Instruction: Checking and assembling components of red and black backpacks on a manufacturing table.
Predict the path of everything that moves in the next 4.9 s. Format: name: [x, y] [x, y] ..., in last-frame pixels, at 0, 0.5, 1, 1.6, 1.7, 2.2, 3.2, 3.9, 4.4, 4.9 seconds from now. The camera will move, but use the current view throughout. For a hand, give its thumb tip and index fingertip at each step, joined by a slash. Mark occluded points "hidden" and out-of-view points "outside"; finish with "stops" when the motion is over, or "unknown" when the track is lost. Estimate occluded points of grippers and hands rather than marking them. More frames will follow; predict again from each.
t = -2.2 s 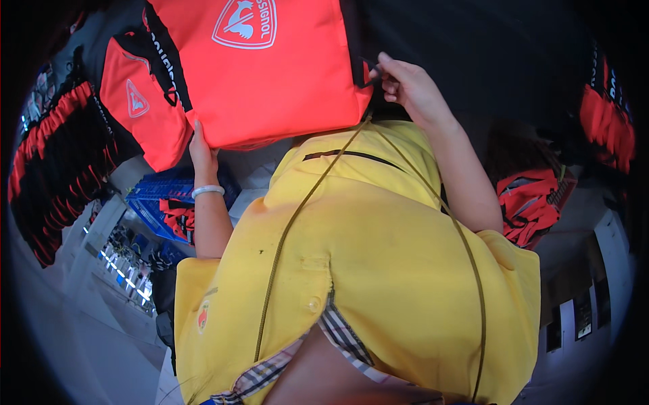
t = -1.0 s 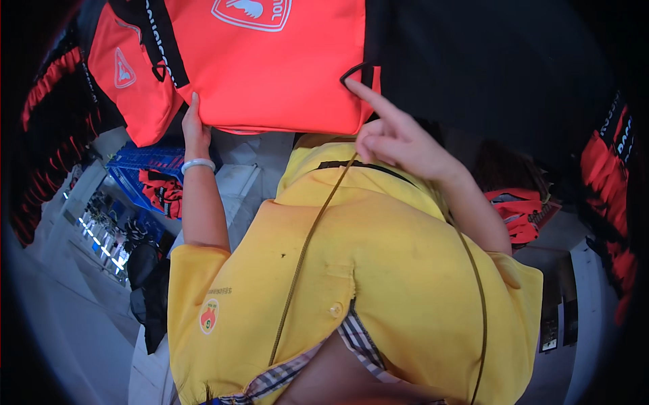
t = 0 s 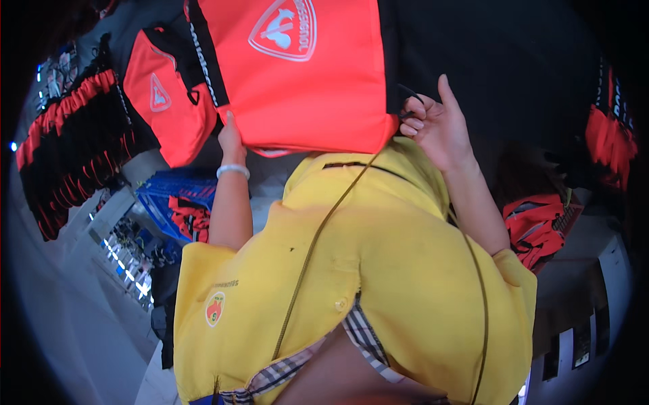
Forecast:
red and black backpack: [299, 71] [301, 48] [286, 38] [135, 117] [131, 110] [179, 122] [182, 138] [200, 121] [270, 84] [253, 80]
left hand: [231, 110]/[242, 113] [256, 17]/[257, 23] outside [118, 136]/[121, 154] [126, 172]/[122, 194] [155, 138]/[140, 119] [173, 134]/[177, 120] [180, 132]/[193, 142] [218, 123]/[227, 114] [218, 142]/[233, 125]
right hand: [443, 77]/[433, 109] outside [372, 8]/[385, 10] [163, 64]/[128, 52] [171, 40]/[129, 25] [242, 176]/[243, 158] [240, 103]/[244, 120] [313, 140]/[279, 124] [415, 86]/[410, 85] [435, 74]/[423, 69]

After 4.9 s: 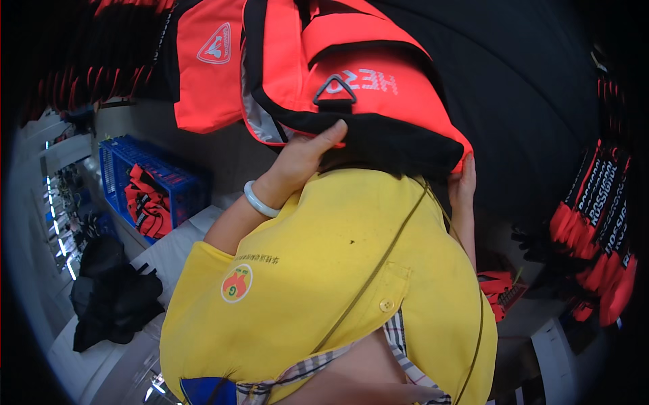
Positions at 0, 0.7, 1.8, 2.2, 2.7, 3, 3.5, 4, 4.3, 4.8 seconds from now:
red and black backpack: [355, 89] [364, 81] [378, 91] [369, 82] [452, 85] [488, 104] [472, 97] [504, 99] [504, 84] [484, 68]
left hand: [336, 121]/[349, 115] [379, 138]/[380, 137] [309, 143]/[315, 114] [266, 104]/[266, 87] outside outside outside outside unknown
right hand: [472, 154]/[463, 146] [426, 80]/[413, 80] [426, 183]/[430, 177] [444, 163]/[446, 161] unknown

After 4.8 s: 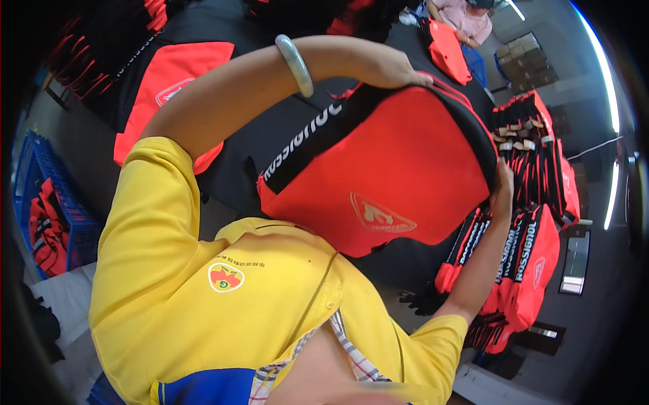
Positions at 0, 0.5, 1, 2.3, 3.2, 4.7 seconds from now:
red and black backpack: [380, 167] [311, 176] [373, 208] [365, 214] [382, 209] [378, 209]
left hand: [411, 81]/[404, 79] [261, 151]/[256, 130] [288, 203]/[311, 157] [316, 134]/[325, 115] [340, 174]/[342, 138] [316, 189]/[339, 159]
right hand: [499, 156]/[490, 156] [339, 251]/[335, 238] [419, 187]/[430, 172] [351, 202]/[357, 184] [340, 188]/[379, 168] [327, 210]/[335, 210]

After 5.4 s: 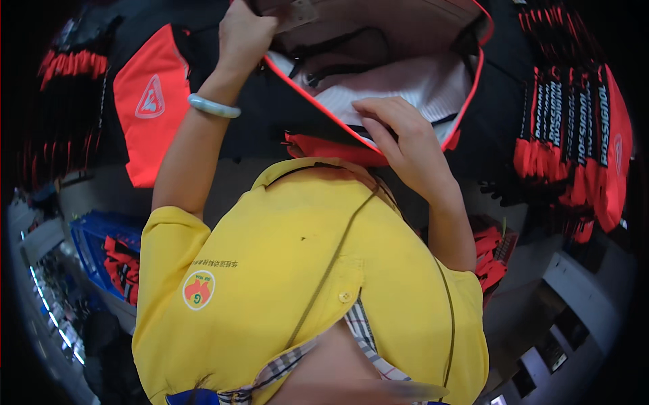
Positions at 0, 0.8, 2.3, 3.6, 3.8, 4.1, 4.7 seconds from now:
red and black backpack: [375, 71] outside [379, 119] [377, 110] [348, 90] [324, 84] [224, 72]

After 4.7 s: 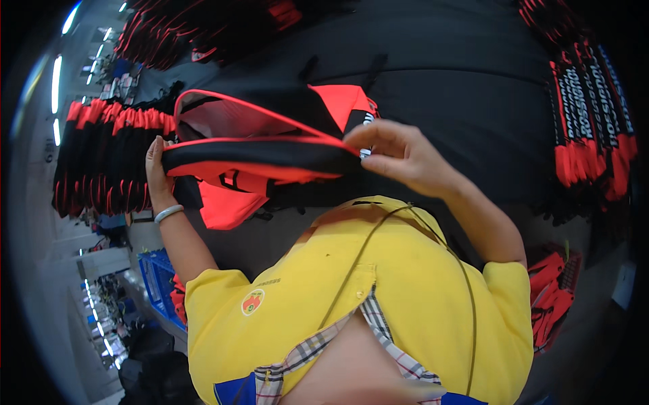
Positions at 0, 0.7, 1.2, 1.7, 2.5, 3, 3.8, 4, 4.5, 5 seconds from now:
red and black backpack: [269, 137] [258, 98] [357, 81] [373, 89] [371, 114] [362, 95] [365, 97] [364, 90] [349, 66] [307, 100]
left hand: [156, 139]/[162, 147] [121, 113]/[144, 112] [235, 54]/[239, 54] [243, 53]/[256, 73] [273, 94]/[273, 103] [242, 57]/[246, 52] [273, 54]/[260, 68] [279, 45]/[259, 39] [258, 51]/[260, 35] [241, 91]/[243, 77]
right hand: [366, 167]/[350, 147] [355, 123]/[363, 75] [479, 46]/[464, 47] [491, 35]/[494, 35] [519, 47]/[512, 78] [495, 19]/[490, 50] [471, 42]/[488, 66] [478, 24]/[491, 60] outside [292, 123]/[277, 99]

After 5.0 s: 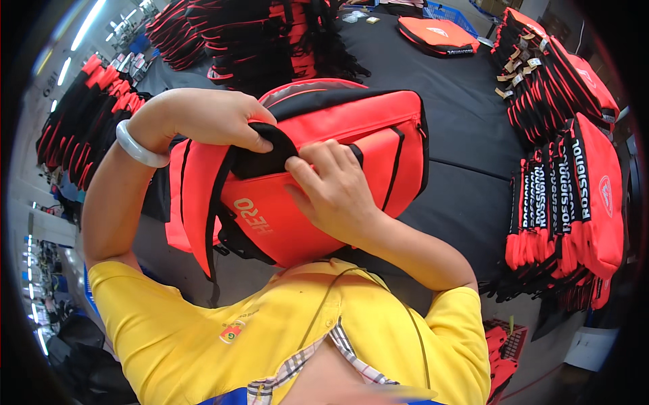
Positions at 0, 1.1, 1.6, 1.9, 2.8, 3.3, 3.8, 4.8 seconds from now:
red and black backpack: [314, 172] [326, 216] [329, 221] [329, 218] [340, 221] [344, 221] [338, 200] [345, 235]
left hand: [267, 146]/[267, 131] [323, 181]/[327, 185] [329, 189]/[338, 196] [332, 187]/[338, 196] [323, 178]/[346, 177] [330, 182]/[352, 185] [330, 159]/[341, 140] [354, 256]/[364, 246]
right hand: [296, 186]/[293, 165] [346, 252]/[345, 240] [342, 232]/[341, 225] [368, 247]/[374, 244] [352, 256]/[366, 259] [396, 228]/[398, 230] [413, 244]/[448, 226] [395, 180]/[394, 193]

